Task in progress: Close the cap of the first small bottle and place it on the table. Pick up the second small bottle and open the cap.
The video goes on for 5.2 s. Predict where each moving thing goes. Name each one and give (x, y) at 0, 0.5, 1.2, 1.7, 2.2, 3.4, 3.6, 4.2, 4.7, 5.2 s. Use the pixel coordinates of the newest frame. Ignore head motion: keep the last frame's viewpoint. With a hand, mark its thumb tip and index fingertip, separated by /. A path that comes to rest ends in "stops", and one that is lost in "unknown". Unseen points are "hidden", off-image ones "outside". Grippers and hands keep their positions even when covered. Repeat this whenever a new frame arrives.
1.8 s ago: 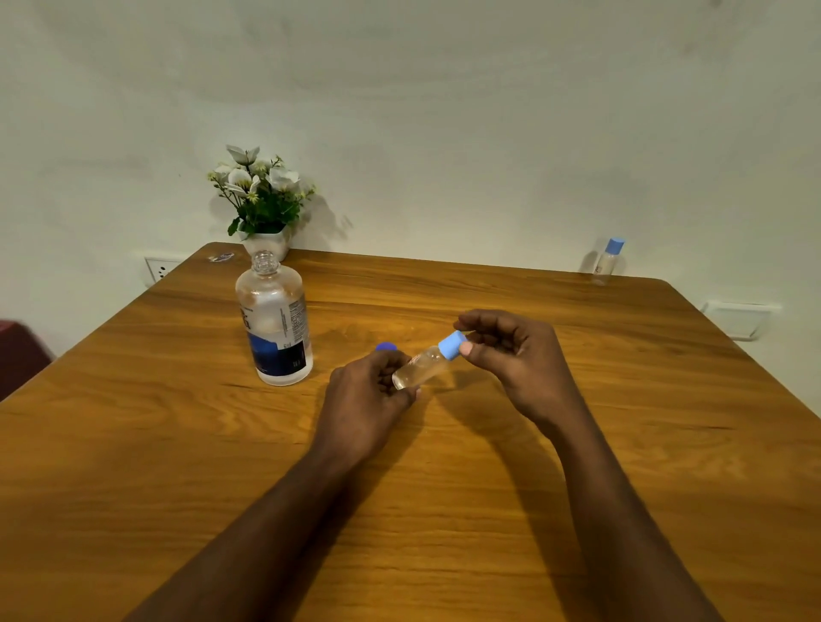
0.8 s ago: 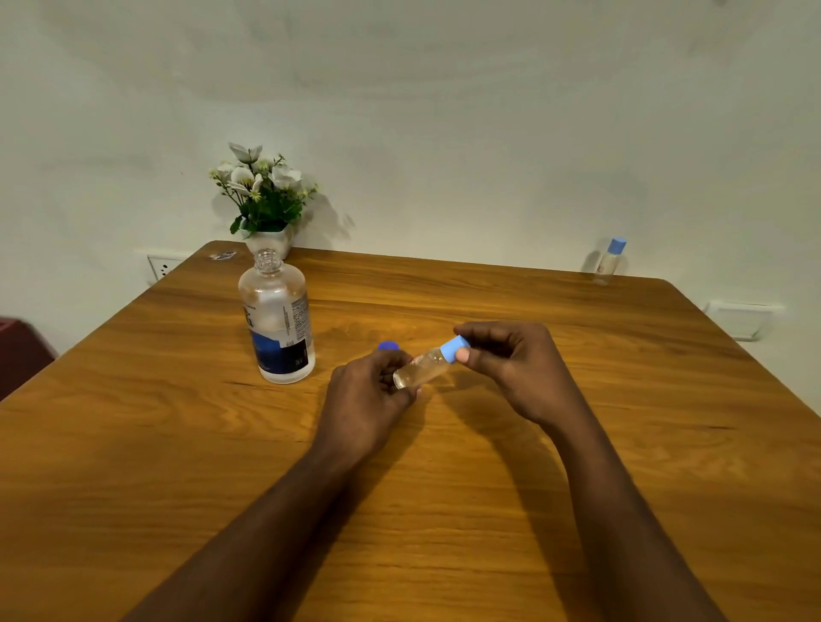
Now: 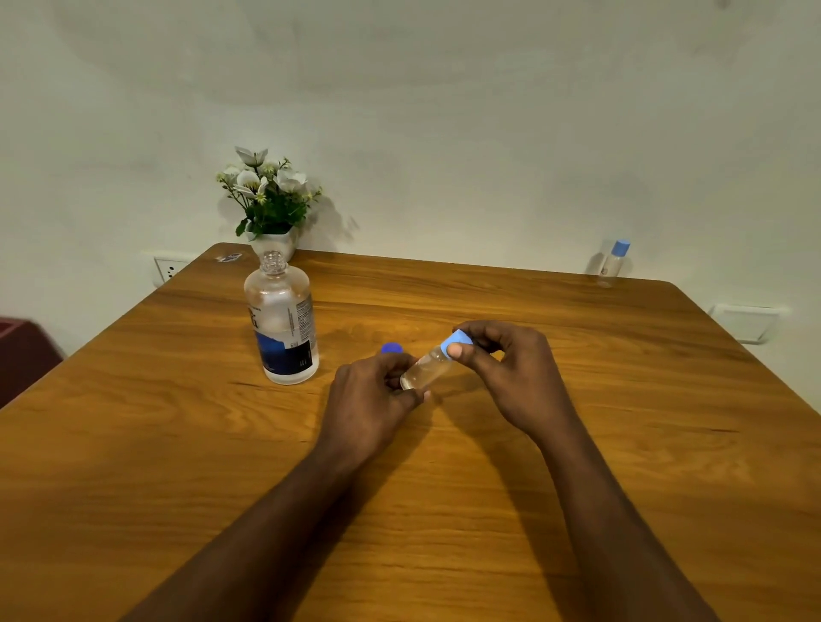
small clear bottle with light blue cap: (434, 363) (430, 351) (475, 322) (462, 325) stops
small clear bottle: (611, 267) (611, 267) (611, 267) (611, 267) (611, 267) (611, 267) (611, 267) (609, 278) (545, 356) (416, 372)
light blue bottle cap: (621, 249) (621, 249) (621, 249) (621, 249) (621, 249) (621, 249) (621, 249) (618, 261) (562, 329) (452, 349)
left hand: (430, 394)/(421, 361) (440, 395)/(422, 354) (432, 388)/(423, 357) (431, 385)/(423, 361) (430, 389)/(428, 369) (578, 318)/(571, 305) (584, 297)/(579, 285) (582, 301)/(580, 287) (528, 395)/(528, 348) (417, 394)/(413, 359)
right hand: (450, 345)/(449, 328) (419, 371)/(424, 364) (461, 334)/(473, 324) (450, 340)/(464, 324) (455, 356)/(479, 326) (616, 303)/(630, 293) (612, 279)/(635, 272) (591, 290)/(606, 282) (520, 370)/(536, 359) (442, 349)/(447, 356)

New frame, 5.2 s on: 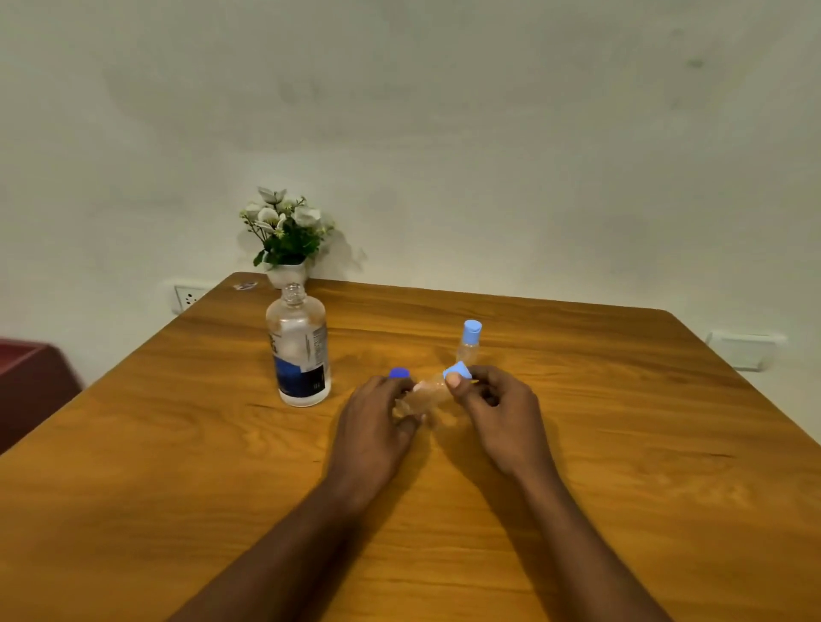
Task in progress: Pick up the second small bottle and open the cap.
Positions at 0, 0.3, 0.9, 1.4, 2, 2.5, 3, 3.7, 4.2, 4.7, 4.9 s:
small clear bottle: (423, 396) (422, 395) (434, 408) (433, 408) (437, 411) (441, 414) (438, 405) (432, 388) (407, 381) (394, 389) (386, 383)
light blue bottle cap: (457, 375) (456, 383) (469, 398) (469, 401) (472, 409) (481, 413) (500, 378) (510, 377) stops
left hand: (424, 418)/(419, 384) (418, 412)/(418, 377) (426, 419)/(426, 386) (420, 419)/(422, 383) (419, 419)/(424, 381) (420, 419)/(426, 383) (430, 419)/(426, 381) (430, 413)/(425, 388) (407, 405)/(402, 381) (383, 419)/(401, 387) (367, 409)/(362, 372)
right hand: (447, 374)/(451, 381) (464, 372)/(459, 391) (460, 407)/(461, 375) (468, 408)/(468, 380) (466, 405)/(463, 381) (478, 430)/(474, 404) (492, 391)/(493, 357) (517, 379)/(531, 358) (399, 407)/(404, 381) (387, 405)/(387, 386) (375, 412)/(387, 374)

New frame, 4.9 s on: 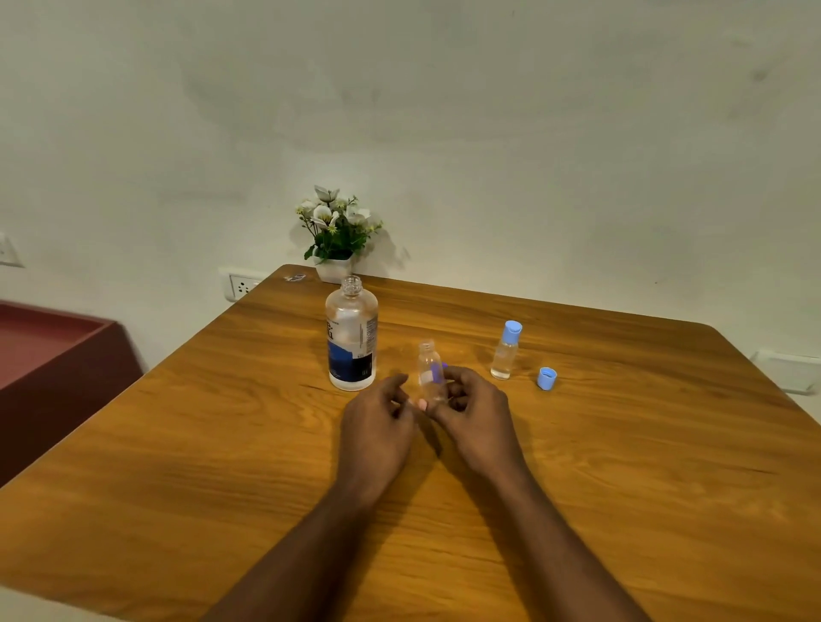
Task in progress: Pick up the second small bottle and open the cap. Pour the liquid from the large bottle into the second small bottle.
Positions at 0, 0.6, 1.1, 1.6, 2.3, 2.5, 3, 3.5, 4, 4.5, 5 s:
small clear bottle: (431, 373) (416, 378) (418, 385) (423, 361) (415, 370) (416, 371) (416, 373) (416, 374) stops
left hand: (411, 396)/(408, 362) (374, 382)/(325, 332) (379, 370)/(341, 332) (358, 369)/(334, 320) (329, 363)/(322, 310) (327, 363)/(321, 309) (320, 358)/(319, 307) (318, 353)/(317, 304) (317, 354)/(316, 304) (314, 354)/(317, 304) (310, 348)/(314, 300)
right hand: (419, 400)/(431, 365) (411, 401)/(418, 366) (424, 405)/(419, 375) (416, 391)/(422, 362) (411, 397)/(421, 360) (411, 398)/(421, 361) (411, 400)/(419, 361) (412, 402)/(419, 363) (413, 405)/(418, 367) (412, 406)/(415, 370) (410, 409)/(412, 375)

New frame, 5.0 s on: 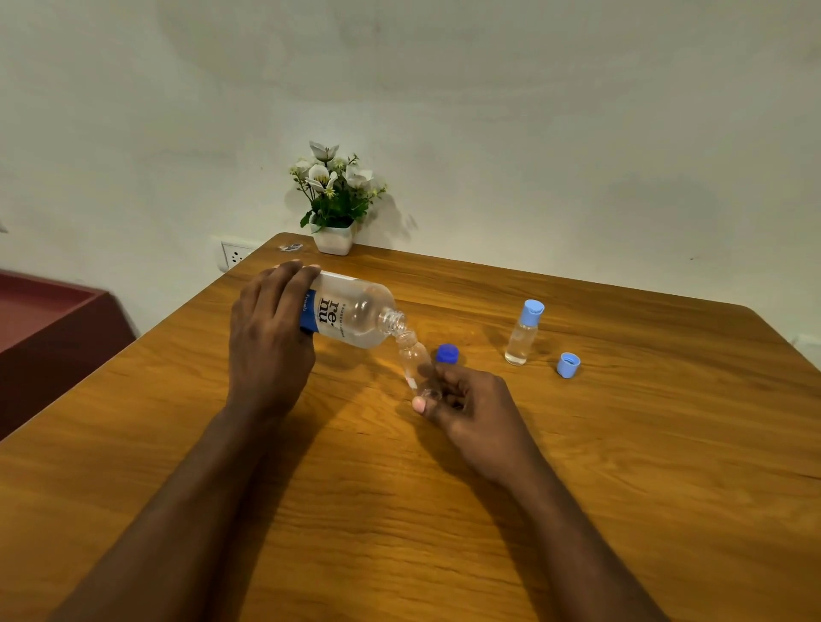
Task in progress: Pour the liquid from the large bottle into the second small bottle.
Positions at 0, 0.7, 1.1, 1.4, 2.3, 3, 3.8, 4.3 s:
right hand: (414, 399)/(417, 360) (412, 402)/(416, 361) (412, 403)/(414, 363) (412, 403)/(413, 366) (412, 404)/(408, 367) stops

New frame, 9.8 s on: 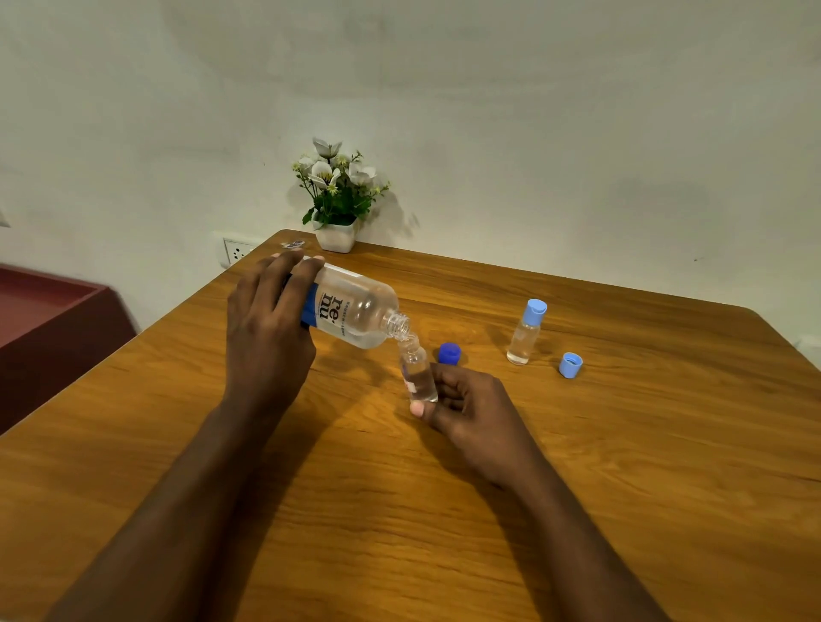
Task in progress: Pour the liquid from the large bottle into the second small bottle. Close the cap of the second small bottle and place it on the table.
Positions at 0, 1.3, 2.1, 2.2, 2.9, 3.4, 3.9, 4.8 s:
small clear bottle: (417, 371) (428, 361) (452, 360) (460, 358) (478, 360) (483, 363) (489, 368) (495, 375)
light blue bottle cap: (571, 365) (571, 365) (571, 365) (571, 365) (571, 365) (570, 364) (550, 362) (534, 347)
left hand: (301, 313)/(306, 261) (364, 353)/(330, 288) (429, 395)/(427, 350) (452, 410)/(448, 350) (474, 387)/(475, 363) (488, 392)/(478, 360) (495, 399)/(488, 365) (494, 405)/(488, 372)
right hand: (412, 405)/(404, 371) (412, 393)/(415, 359) (433, 386)/(437, 357) (441, 383)/(446, 359) (457, 383)/(466, 380) (573, 361)/(594, 361) (541, 368)/(547, 356) (539, 351)/(536, 315)

